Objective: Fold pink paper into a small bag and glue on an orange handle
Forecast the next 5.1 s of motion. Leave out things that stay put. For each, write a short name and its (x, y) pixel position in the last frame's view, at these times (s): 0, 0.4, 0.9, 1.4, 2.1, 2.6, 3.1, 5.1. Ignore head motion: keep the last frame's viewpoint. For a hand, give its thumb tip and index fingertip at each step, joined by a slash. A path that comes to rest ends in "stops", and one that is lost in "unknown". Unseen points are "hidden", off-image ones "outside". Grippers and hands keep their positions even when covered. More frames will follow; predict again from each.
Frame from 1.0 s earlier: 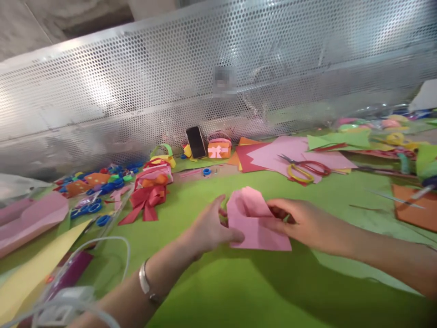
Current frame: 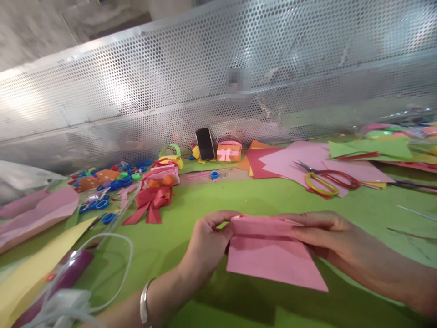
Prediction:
pink folded paper bag: (272, 249) (273, 244) (266, 237) (270, 241) (272, 233) (274, 256) (240, 207) (219, 199)
left hand: (238, 227)/(247, 222) (243, 222)/(248, 221) (242, 229)/(230, 203) (260, 253)/(259, 232) (256, 248)/(253, 246) (260, 268)/(270, 261) (223, 208)/(226, 210) (275, 291)/(287, 251)
right hand: (286, 225)/(275, 225) (287, 231)/(273, 233) (279, 226)/(268, 222) (280, 236)/(275, 223) (281, 236)/(277, 222) (280, 275)/(257, 229) (281, 230)/(277, 203) (303, 239)/(276, 248)

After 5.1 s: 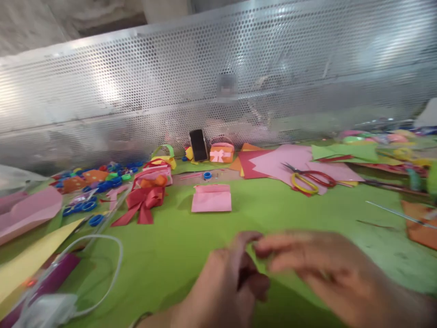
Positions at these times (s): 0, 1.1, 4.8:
large orange paper sheet: (236, 164) (236, 164) (300, 259)
left hand: (262, 280)/(274, 243) (260, 291)/(260, 293) outside
right hand: (286, 231)/(263, 240) (240, 176)/(240, 170) outside

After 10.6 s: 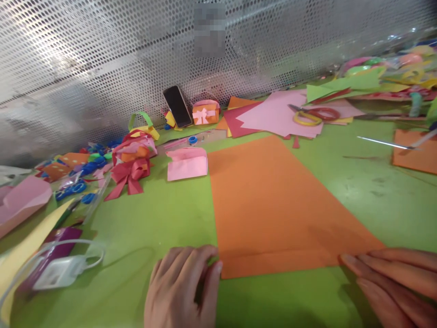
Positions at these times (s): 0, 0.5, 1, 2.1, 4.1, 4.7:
large orange paper sheet: (273, 208) (272, 200) (272, 205) (266, 200) stops
left hand: (212, 260)/(216, 256) outside/(310, 257) unknown

